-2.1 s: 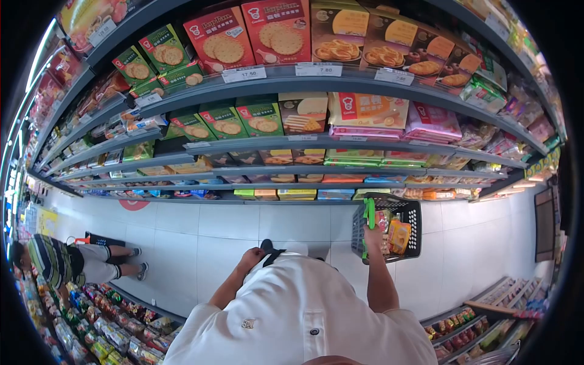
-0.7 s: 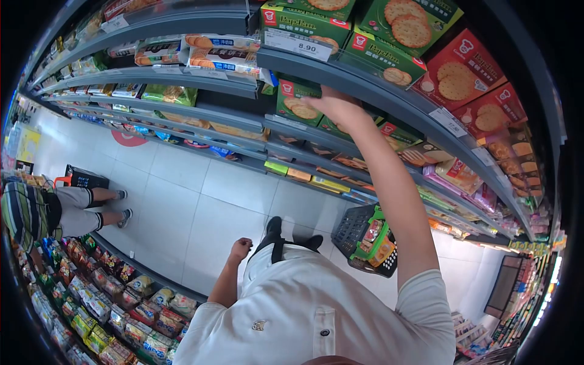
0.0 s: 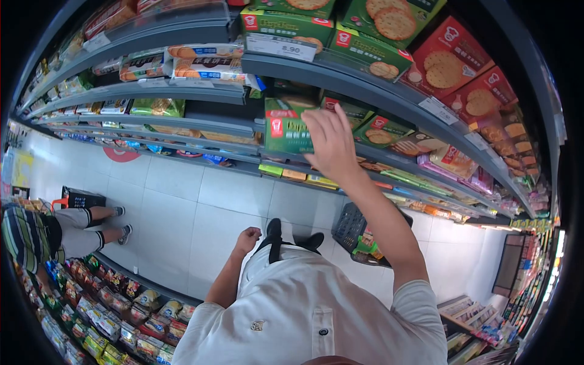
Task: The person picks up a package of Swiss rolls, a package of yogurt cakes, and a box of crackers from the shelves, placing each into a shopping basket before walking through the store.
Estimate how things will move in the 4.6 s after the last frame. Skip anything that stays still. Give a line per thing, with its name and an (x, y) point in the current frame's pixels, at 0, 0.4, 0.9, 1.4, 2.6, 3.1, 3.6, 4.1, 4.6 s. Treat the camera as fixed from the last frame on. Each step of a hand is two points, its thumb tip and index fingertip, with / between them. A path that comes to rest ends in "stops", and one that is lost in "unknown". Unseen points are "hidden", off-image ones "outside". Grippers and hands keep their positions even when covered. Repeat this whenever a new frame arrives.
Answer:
green cracker box: (292, 126) (305, 200) (399, 241) (377, 241) (364, 240) stops
black wheeled shopping basket with green handle: (365, 237) (365, 237) (365, 237) (416, 234) (419, 235) (414, 241) (396, 241) (377, 242) (369, 238)
left hand: (261, 231)/(262, 231) (293, 184)/(313, 184) (414, 224)/(408, 221) (398, 236)/(397, 233) (399, 235)/(400, 234) (381, 232)/(384, 227) (243, 236)/(238, 233) (290, 225)/(288, 222) (260, 227)/(257, 227)
right hand: (310, 152)/(306, 116) (354, 230)/(370, 207) (431, 260)/(433, 256) (396, 247)/(403, 248) (397, 239)/(394, 237) (386, 234)/(384, 236) (369, 243)/(369, 245) (358, 247)/(357, 251) (357, 241)/(356, 246)

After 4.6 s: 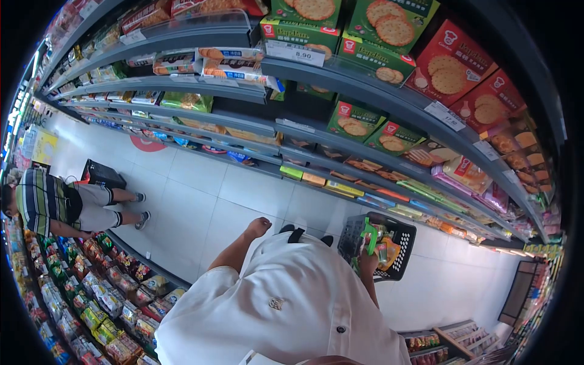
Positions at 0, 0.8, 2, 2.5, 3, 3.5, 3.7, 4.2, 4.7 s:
black wheeled shopping basket with green handle: (379, 246) (373, 244) (378, 245) (398, 262) (396, 270) (371, 261) (347, 256) (294, 246) (290, 254)
left hand: (274, 224)/(271, 223) (256, 226)/(254, 225) (260, 226)/(259, 224) (273, 236)/(271, 235) (295, 253)/(292, 247) (259, 249)/(258, 242) (239, 238)/(239, 233) (193, 223)/(194, 222) (204, 231)/(208, 228)
right hand: (366, 248)/(366, 253) (361, 252)/(362, 253) (365, 251)/(367, 253) (368, 259)/(372, 260) (369, 260)/(371, 262) (348, 264)/(351, 266) (326, 264)/(331, 266) (277, 250)/(280, 256) (274, 252)/(279, 257)

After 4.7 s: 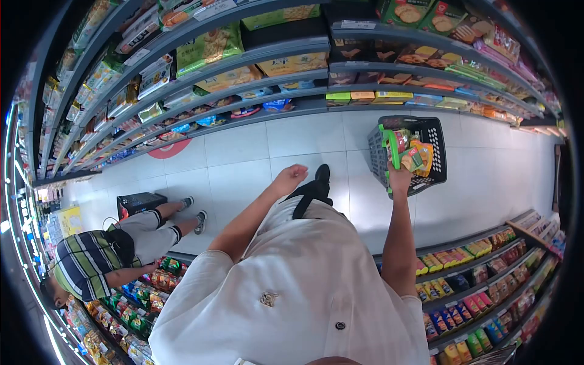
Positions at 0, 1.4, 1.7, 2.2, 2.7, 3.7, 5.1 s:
black wheeled shopping basket with green handle: (410, 155) (370, 171) (350, 162) (361, 161) (402, 170) (439, 160) (475, 157)
left hand: (307, 174)/(308, 170) (225, 352)/outside (235, 235)/(245, 241) (278, 175)/(290, 166) (352, 172)/(359, 171) (392, 167)/(390, 164) (430, 155)/(429, 152)
right hand: (392, 162)/(396, 166) (348, 193)/(358, 190) (326, 182)/(336, 182) (322, 179)/(329, 182) (353, 184)/(357, 187) (394, 179)/(396, 182) (435, 169)/(434, 168)

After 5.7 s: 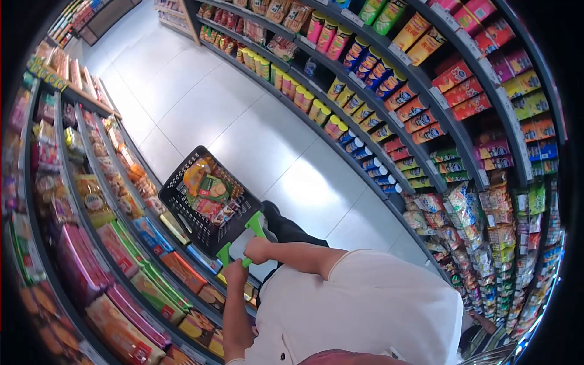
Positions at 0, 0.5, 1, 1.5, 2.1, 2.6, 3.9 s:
black wheeled shopping basket with green handle: (209, 199) (182, 161) (157, 153) (144, 140) (141, 118) (141, 98) (131, 96)
left hand: (245, 264)/(243, 265) (202, 224)/(201, 224) (172, 215)/(171, 215) (156, 196)/(155, 196) (142, 170)/(140, 169) (134, 145)/(134, 145) (127, 132)/(125, 133)
right hand: (255, 258)/(255, 255) (213, 216)/(213, 214) (181, 209)/(182, 207) (161, 189)/(164, 187) (146, 162)/(148, 161) (140, 137)/(141, 137) (130, 126)/(130, 124)

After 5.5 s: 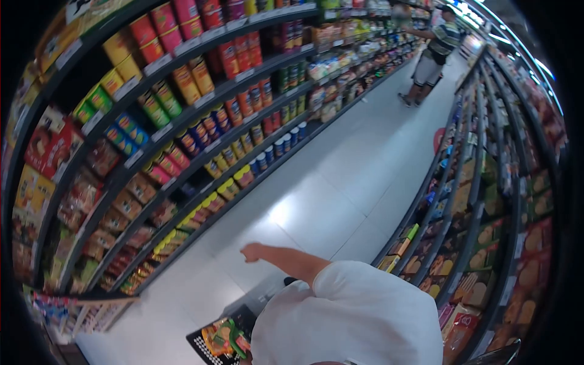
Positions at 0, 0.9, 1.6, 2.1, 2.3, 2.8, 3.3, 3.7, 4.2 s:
black wheeled shopping basket with green handle: (224, 338) (222, 343) (210, 347) (198, 360) (199, 360) outside outside outside outside
left hand: (245, 334)/(243, 340) (242, 335)/(245, 341) (239, 350)/(241, 354) (234, 356)/(235, 359) (236, 357)/(235, 360) outside outside outside outside
right hand: (248, 262)/(246, 254) (234, 226)/(229, 211) (243, 277)/(239, 266) (224, 353)/(208, 350) (233, 355)/(229, 354) (220, 360)/(220, 359) outside outside outside

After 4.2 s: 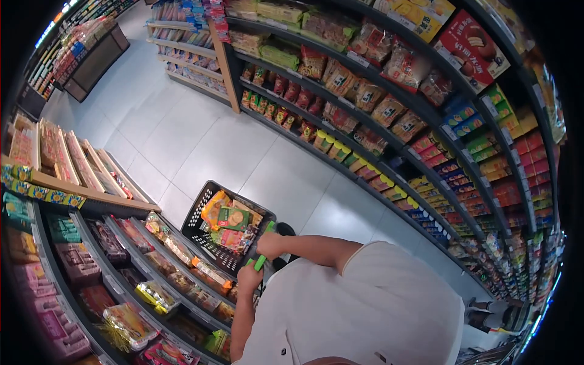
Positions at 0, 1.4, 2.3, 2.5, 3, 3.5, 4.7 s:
black wheeled shopping basket with green handle: (227, 227) (209, 253) (178, 215) (170, 199) (147, 171) (125, 156) (113, 132)
left hand: (263, 268)/(258, 266) (262, 280)/(260, 280) (222, 254)/(221, 253) (208, 239)/(208, 241) (174, 208)/(174, 209) (145, 180)/(147, 180) (126, 152)/(127, 152)
right hand: (272, 254)/(270, 253) (268, 271)/(269, 264) (228, 248)/(230, 242) (214, 234)/(216, 229) (179, 200)/(182, 197) (150, 173)/(155, 171) (128, 142)/(131, 140)

